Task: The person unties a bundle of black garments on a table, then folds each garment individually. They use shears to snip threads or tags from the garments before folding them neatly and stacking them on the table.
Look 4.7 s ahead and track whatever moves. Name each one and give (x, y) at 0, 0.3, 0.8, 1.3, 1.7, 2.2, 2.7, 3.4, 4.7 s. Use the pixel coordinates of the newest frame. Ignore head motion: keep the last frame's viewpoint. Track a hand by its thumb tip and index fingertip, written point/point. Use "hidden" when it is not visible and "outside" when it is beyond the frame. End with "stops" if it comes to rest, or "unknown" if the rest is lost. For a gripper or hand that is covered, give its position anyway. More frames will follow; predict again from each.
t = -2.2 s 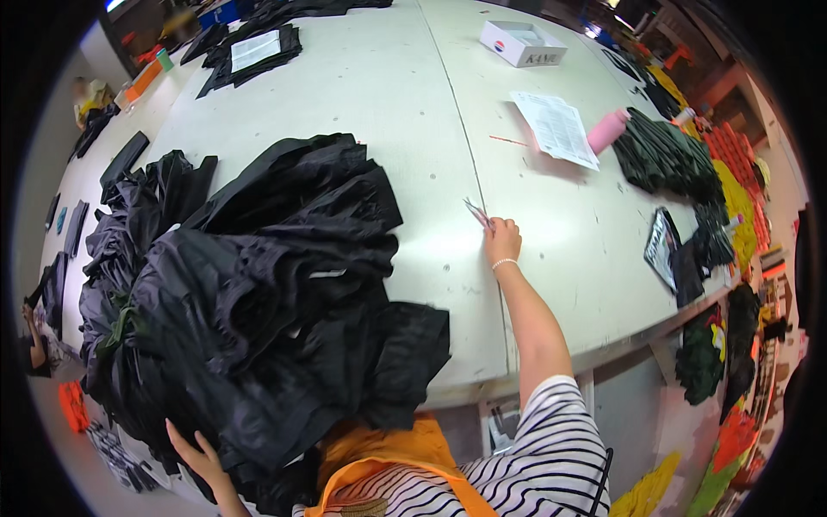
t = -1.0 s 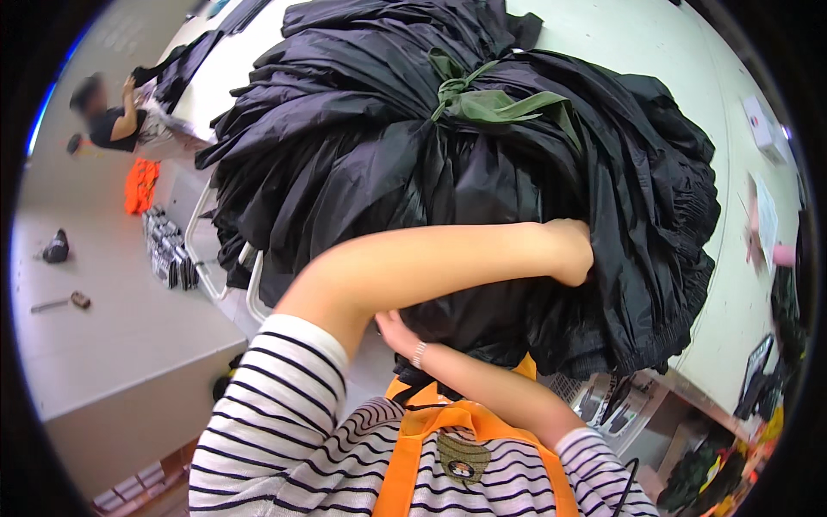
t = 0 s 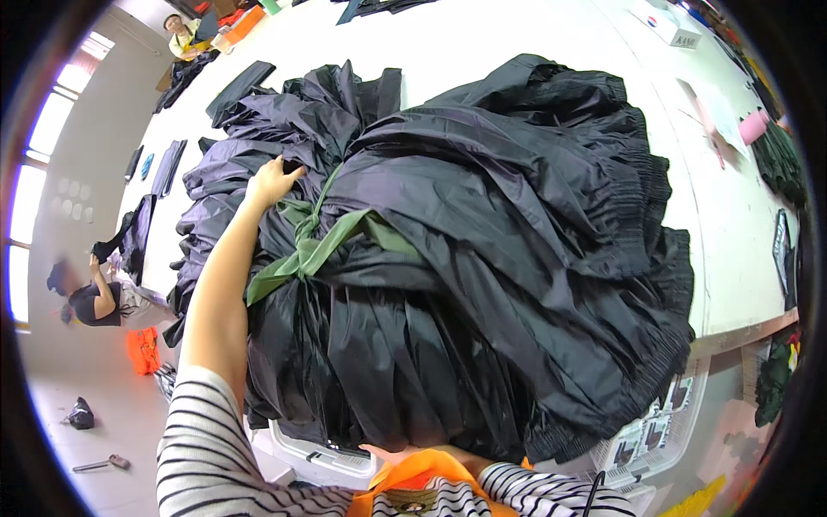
bundle of black garments: (433, 258) (436, 261) (501, 245) (545, 177) (553, 153) (595, 198) (545, 188) (625, 205) (726, 238)
green fabric tie strip: (308, 252) (301, 274) (404, 226) (523, 171) (545, 85) (598, 70) (589, 76) (652, 124) (709, 277)
left hand: (303, 170)/(280, 158) (278, 163)/(265, 102) (337, 182)/(324, 184) (427, 213)/(427, 229) (485, 115)/(499, 118) (532, 105)/(474, 43) (333, 190)/(308, 170) (610, 407)/(600, 412) (755, 331)/(723, 351)
right hand: (367, 362)/(351, 336) (406, 145)/(418, 124) (624, 414)/(631, 398) (663, 143)/(661, 138) (620, 67)/(619, 67) (702, 124)/(697, 124) (616, 297)/(669, 298) (700, 258)/(703, 251) (716, 317)/(715, 309)

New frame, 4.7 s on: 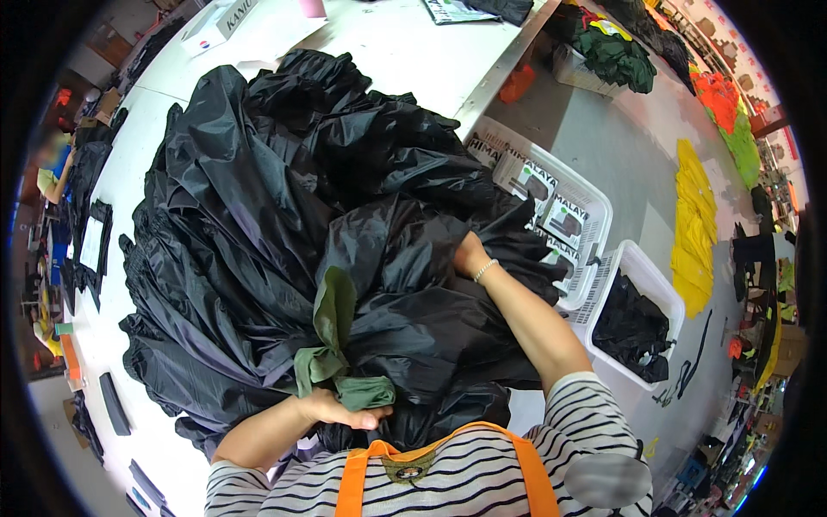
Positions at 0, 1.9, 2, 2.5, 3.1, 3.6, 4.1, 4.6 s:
bundle of black garments: (329, 258) (494, 228) (495, 226) (491, 241) (487, 241) (480, 245) (491, 248) (502, 237)
green fabric tie strip: (329, 368) (528, 242) (526, 248) (559, 245) (554, 230) (536, 263) (511, 271) (533, 241)
left hand: (371, 419)/(383, 417) (488, 295)/(487, 298) (482, 313)/(483, 317) (471, 286)/(470, 283) (464, 278)/(463, 277) (464, 278)/(462, 280) (447, 320)/(445, 327) (459, 292)/(464, 297)
right hand: (433, 244)/(427, 237) (570, 210)/(578, 202) (570, 210)/(578, 200) (515, 314)/(516, 307) (519, 292)/(519, 293) (510, 307)/(509, 309) (502, 314)/(500, 315) (519, 202)/(510, 207)

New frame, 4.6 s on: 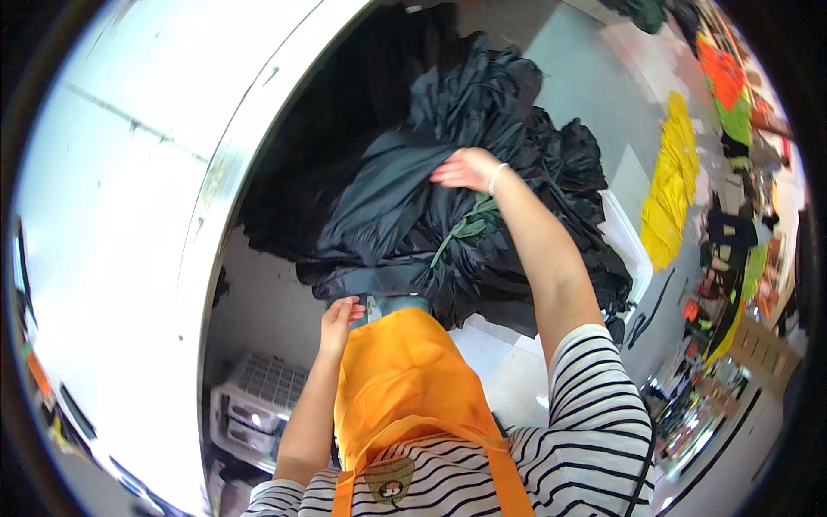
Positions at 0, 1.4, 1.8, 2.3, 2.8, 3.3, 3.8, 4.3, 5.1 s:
green fabric tie strip: (468, 225) (445, 243) (438, 244) (452, 260) (437, 270) (426, 260) (453, 259) (437, 245) (459, 247)
left hand: (349, 300)/(358, 301) (432, 231)/(451, 238) (445, 235)/(450, 235) (468, 258)/(460, 246) (444, 292)/(432, 298) (427, 276)/(429, 285) (440, 270)/(440, 272) (434, 266)/(441, 267) (444, 269)/(443, 269)
right hand: (453, 164)/(439, 168) (471, 243)/(479, 203) (483, 230)/(485, 217) (489, 269)/(503, 278) (511, 179)/(495, 200) (448, 273)/(440, 264) (458, 234)/(443, 240) (467, 209)/(425, 224) (475, 255)/(473, 250)

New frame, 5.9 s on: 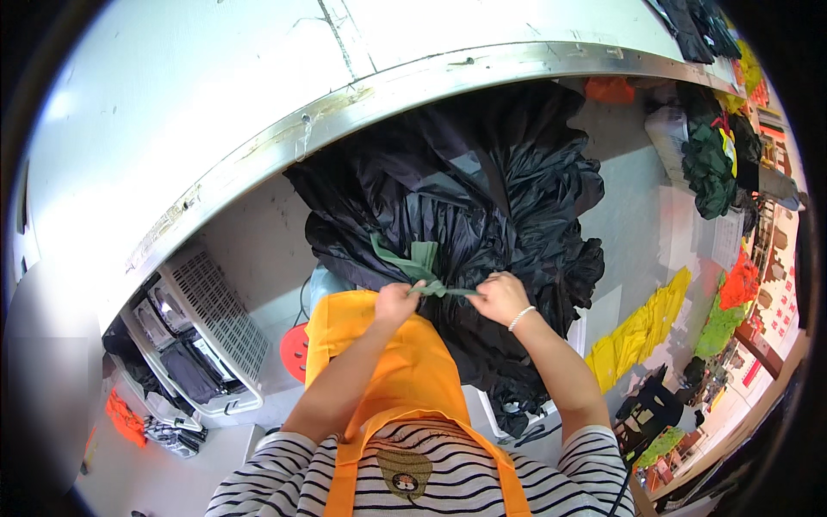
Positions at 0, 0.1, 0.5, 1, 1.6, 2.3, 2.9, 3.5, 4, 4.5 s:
green fabric tie strip: (437, 288) (444, 280) (424, 280) (410, 284) (405, 299) (417, 284) (410, 268) (389, 265) (406, 273) (332, 295)
left hand: (423, 288)/(409, 300) (426, 279)/(414, 293) (423, 286)/(426, 260) (413, 285)/(405, 273) (402, 300)/(403, 305) (415, 271)/(415, 272) (416, 277)/(411, 265) (350, 248)/(361, 246) (411, 297)/(399, 271) (308, 299)/(319, 300)
right hand: (470, 297)/(486, 297) (490, 290)/(507, 294) (429, 297)/(435, 293) (422, 302)/(417, 288) (415, 301)/(412, 296) (428, 278)/(428, 272) (428, 277)/(431, 270) (409, 280)/(410, 272) (411, 291)/(404, 270) (635, 216)/(626, 218)

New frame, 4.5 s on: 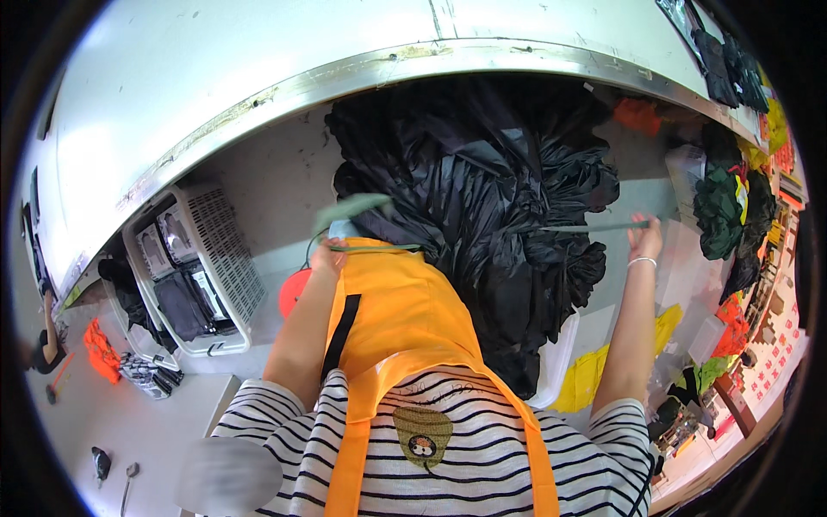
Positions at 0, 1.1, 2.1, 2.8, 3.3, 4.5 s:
bundle of black garments: (485, 207) (463, 198) (488, 194) (483, 207) (476, 198) (501, 201)
green fabric tie strip: (355, 233) (316, 276) (357, 283) (329, 292) (377, 273) (419, 170)
left hand: (325, 239)/(336, 243) (337, 277)/(342, 303) (363, 296)/(362, 313) (343, 306)/(340, 325) (378, 227)/(391, 238) (404, 212)/(397, 182)
right hand: (641, 218)/(634, 220) (444, 265)/(449, 242) (495, 180)/(516, 156) (407, 242)/(407, 241) (496, 279)/(500, 272) (518, 224)/(540, 231)

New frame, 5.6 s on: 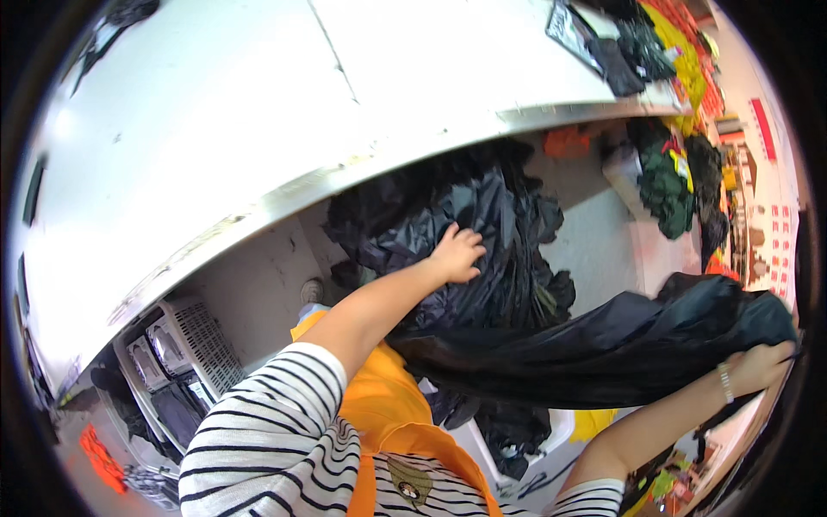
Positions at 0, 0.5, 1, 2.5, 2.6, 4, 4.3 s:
small pink thread shears: hidden outside outside outside outside outside (41, 215)
black trousers: (633, 349) (66, 140) (119, 203) (190, 207) (196, 204) (144, 231) (90, 271)
left hand: (475, 273)/(483, 251) (116, 222)/(137, 206) (94, 248)/(108, 251) (111, 293)/(115, 288) (112, 297)/(116, 293) (93, 327)/(105, 330) (78, 320)/(84, 317)
right hand: (784, 335)/(783, 337) (48, 223)/(42, 214) (238, 279)/(227, 235) (159, 130)/(155, 119) (176, 116)/(172, 105) outside (63, 197)/(71, 207)

